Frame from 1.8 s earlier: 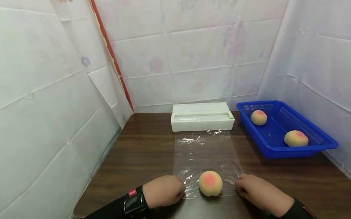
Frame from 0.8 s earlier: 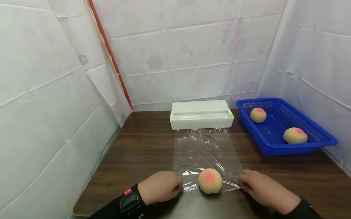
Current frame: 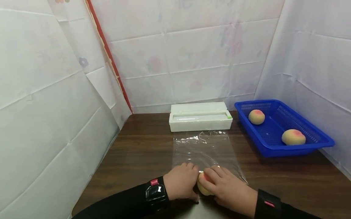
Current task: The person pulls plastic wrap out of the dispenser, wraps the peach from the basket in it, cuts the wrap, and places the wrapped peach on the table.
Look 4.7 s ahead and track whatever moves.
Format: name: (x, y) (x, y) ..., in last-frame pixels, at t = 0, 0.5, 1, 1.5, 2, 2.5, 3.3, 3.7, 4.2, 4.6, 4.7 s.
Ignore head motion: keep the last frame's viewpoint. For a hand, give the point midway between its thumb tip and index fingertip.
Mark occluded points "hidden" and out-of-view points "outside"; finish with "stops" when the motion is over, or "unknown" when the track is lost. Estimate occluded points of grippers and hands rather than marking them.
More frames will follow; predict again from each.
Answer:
yellow-pink peach: (207, 183) (206, 179) (206, 168) (205, 162) (205, 158) (204, 154) (203, 151) (202, 150) (201, 148) (202, 145) (203, 144)
clear plastic wrap sheet: (205, 159) (204, 158) (202, 153) (202, 151) (202, 147) (205, 145) (207, 145) (206, 144) (205, 143) (202, 141) (203, 140)
left hand: (192, 189) (190, 189) (196, 185) (204, 184) (200, 165) (199, 157) (198, 147) (198, 145) (198, 141) (194, 143) (197, 147)
right hand: (202, 190) (201, 181) (201, 170) (200, 158) (200, 152) (208, 150) (216, 140) (197, 152) (197, 148) (199, 145) (199, 144)

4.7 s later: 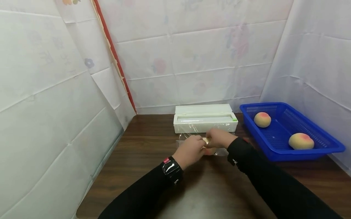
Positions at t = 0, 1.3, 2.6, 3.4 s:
yellow-pink peach: (207, 146) (207, 139) (206, 133) (207, 133)
clear plastic wrap sheet: (207, 142) (208, 137) (209, 135) (213, 133)
left hand: (201, 149) (199, 140) (199, 130) (201, 132)
right hand: (204, 146) (207, 134) (203, 132) (218, 115)

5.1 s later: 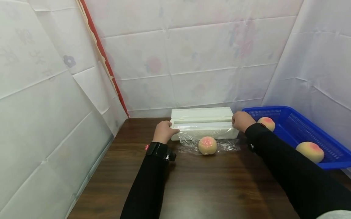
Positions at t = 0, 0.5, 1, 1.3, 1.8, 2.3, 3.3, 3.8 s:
small green slide cutter: (234, 122) (233, 122) (227, 123) (225, 123) (223, 123) (221, 123) (206, 126) (203, 125)
right hand: (233, 125) (232, 125) (226, 126) (224, 126) (223, 125) (218, 127) (204, 128) (201, 128)

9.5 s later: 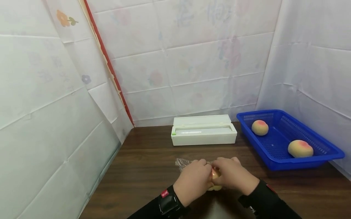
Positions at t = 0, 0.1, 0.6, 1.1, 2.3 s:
yellow-pink peach: (214, 178) (215, 177) (212, 171) (206, 163) (212, 159)
clear plastic wrap sheet: (213, 173) (214, 172) (212, 172) (206, 164) (213, 158)
left hand: (207, 180) (207, 181) (205, 175) (197, 164) (206, 163)
right hand: (207, 179) (206, 177) (204, 167) (205, 162) (207, 154)

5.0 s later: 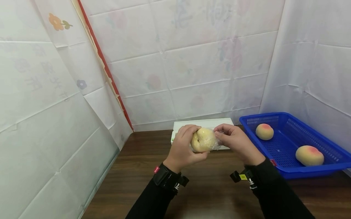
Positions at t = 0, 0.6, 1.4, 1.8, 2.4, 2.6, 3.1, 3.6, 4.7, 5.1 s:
yellow-pink peach: (203, 140) (206, 137) (204, 135) (200, 136) (200, 136) (197, 135) (195, 134) (198, 138) (200, 140) (202, 140)
clear plastic wrap sheet: (209, 140) (210, 138) (209, 136) (205, 138) (206, 135) (206, 134) (205, 132) (208, 137) (208, 139) (206, 139)
left hand: (200, 141) (202, 140) (202, 134) (200, 134) (199, 134) (194, 132) (189, 131) (193, 133) (195, 135) (197, 136)
right hand: (210, 134) (213, 130) (209, 132) (205, 136) (204, 139) (212, 129) (223, 120) (217, 128) (215, 132) (209, 135)

